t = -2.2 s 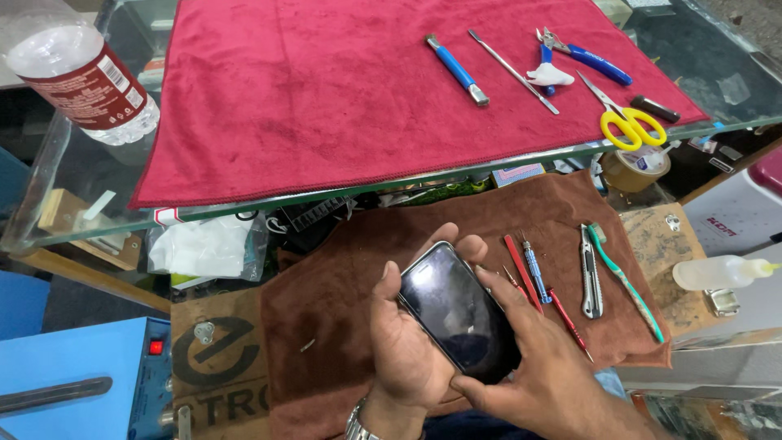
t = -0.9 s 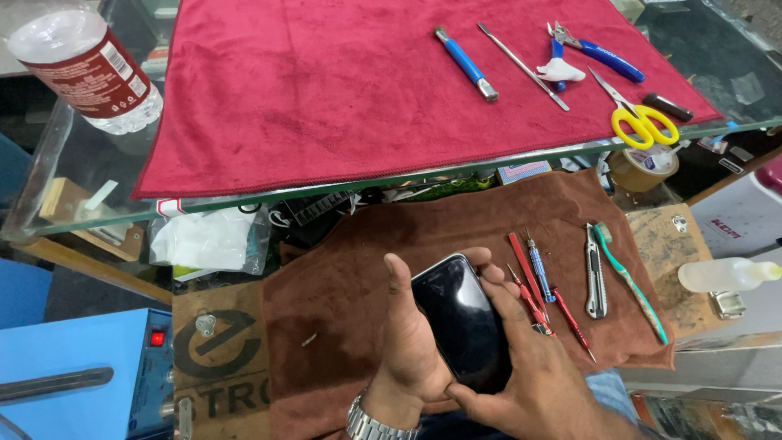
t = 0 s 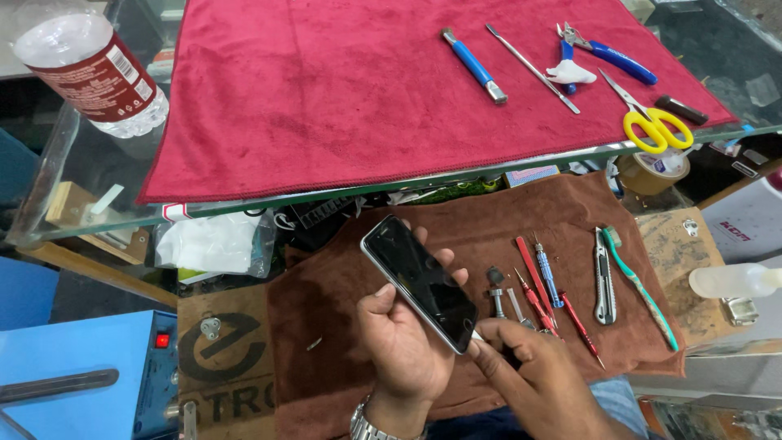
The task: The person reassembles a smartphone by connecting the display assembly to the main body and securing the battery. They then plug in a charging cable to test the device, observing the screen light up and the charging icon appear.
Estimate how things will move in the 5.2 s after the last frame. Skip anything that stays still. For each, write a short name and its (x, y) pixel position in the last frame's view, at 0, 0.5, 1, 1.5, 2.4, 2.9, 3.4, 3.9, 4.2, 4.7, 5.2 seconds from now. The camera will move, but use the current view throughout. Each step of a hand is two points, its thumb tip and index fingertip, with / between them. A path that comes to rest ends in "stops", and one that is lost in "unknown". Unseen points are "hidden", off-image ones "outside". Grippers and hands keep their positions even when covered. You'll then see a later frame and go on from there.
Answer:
black smartphone: (419, 284) (417, 280) (472, 320) (481, 336) (576, 324) (610, 338) (608, 337) (638, 286) (638, 263) (587, 276) (601, 281)
white charging cable: (475, 339) (501, 335) (576, 361) (538, 373) hidden hidden hidden (530, 380) (525, 385) (524, 386) (514, 390)
left hand: (383, 284)/(407, 228) (367, 260)/(417, 226) (421, 267)/(508, 267) (438, 274)/(529, 302) (517, 321)/(547, 376) (548, 339)/(572, 389) (536, 331)/(564, 390) (523, 344)/(542, 343) (536, 351)/(552, 327) (538, 342)/(545, 344) (537, 344)/(522, 327)
right hand: (475, 351)/(465, 338) (494, 344)/(489, 335) (556, 290)/(538, 276) (525, 321)/(520, 267) (646, 327)/(546, 244) (680, 355)/(568, 269) (686, 348)/(576, 264) (734, 274)/(624, 229) (729, 239)/(637, 204) (667, 245)/(577, 214) (675, 272)/(594, 221)

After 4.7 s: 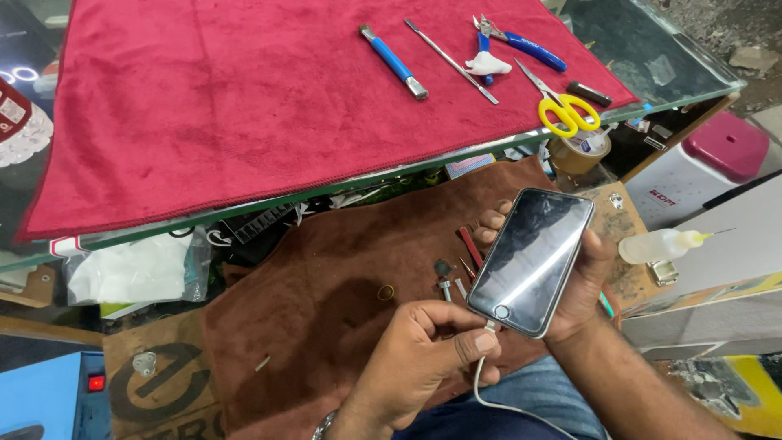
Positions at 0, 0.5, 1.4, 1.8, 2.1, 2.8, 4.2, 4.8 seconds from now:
black smartphone: (530, 262) (540, 267) (547, 278) (525, 307) (512, 307) (512, 315) (534, 265) (521, 235)
white charging cable: (478, 379) (470, 383) (487, 378) (501, 411) (499, 416) (507, 420) (480, 383) (478, 368)
left hand: (487, 334)/(496, 333) (488, 334)/(475, 318) (482, 325)/(487, 302) (503, 374)/(509, 350) (502, 396)/(506, 367) (506, 404)/(505, 378) (494, 342)/(504, 340) (464, 296)/(476, 300)
right hand: (597, 224)/(517, 200) (604, 251)/(531, 207) (607, 264)/(522, 224) (583, 282)/(486, 252) (567, 279)/(474, 257) (566, 285)/(472, 266) (596, 257)/(505, 214) (571, 238)/(518, 183)

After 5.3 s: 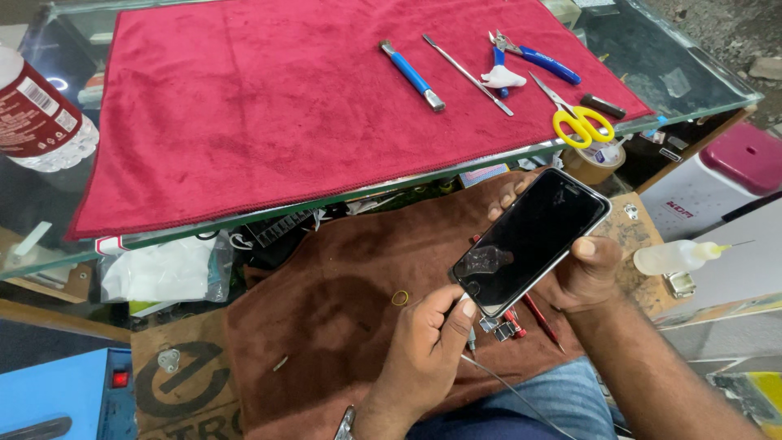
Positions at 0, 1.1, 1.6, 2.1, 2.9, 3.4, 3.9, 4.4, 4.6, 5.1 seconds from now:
black smartphone: (532, 242) (530, 243) (529, 244) (527, 245) (525, 245) (541, 242) (549, 254) (546, 261) (553, 267) (584, 317)
left hand: (472, 301)/(482, 309) (471, 299)/(480, 311) (474, 306)/(477, 314) (469, 303)/(471, 315) (466, 301)/(468, 318) (465, 298)/(469, 315) (464, 296)/(472, 308) (466, 300)/(470, 306) (466, 300)/(468, 306) (458, 296)/(459, 300)
right hand: (581, 245)/(526, 194) (581, 248)/(526, 198) (579, 246)/(525, 197) (577, 249)/(525, 198) (576, 250)/(522, 199) (595, 245)/(539, 196) (604, 252)/(549, 204) (601, 249)/(534, 212) (606, 239)/(524, 221) (643, 291)/(536, 275)

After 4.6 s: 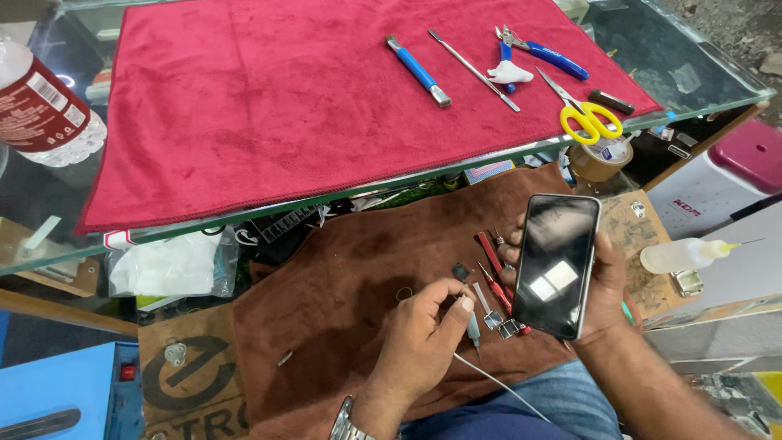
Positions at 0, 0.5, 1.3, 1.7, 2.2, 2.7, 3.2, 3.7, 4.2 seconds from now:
black smartphone: (556, 266) (587, 316) (539, 315) (536, 264) (513, 263) (520, 260) (512, 267) (513, 276) (529, 243)
white charging cable: (486, 375) (483, 376) (468, 364) (475, 376) (484, 374) (476, 379) (475, 384) (469, 387) (525, 365)
left hand: (469, 299)/(471, 304) (461, 295)/(461, 298) (458, 294)/(455, 290) (498, 328)/(484, 313) (510, 338)/(495, 327) (506, 339)/(493, 330) (505, 345)/(484, 300) (504, 352)/(493, 314) (508, 330)/(490, 308)
right hand: (609, 238)/(527, 220) (647, 291)/(539, 274) (569, 273)/(514, 285) (554, 258)/(544, 235) (529, 257)/(521, 229) (533, 255)/(531, 222) (521, 264)/(521, 225) (519, 279)/(525, 233) (557, 245)/(531, 218)

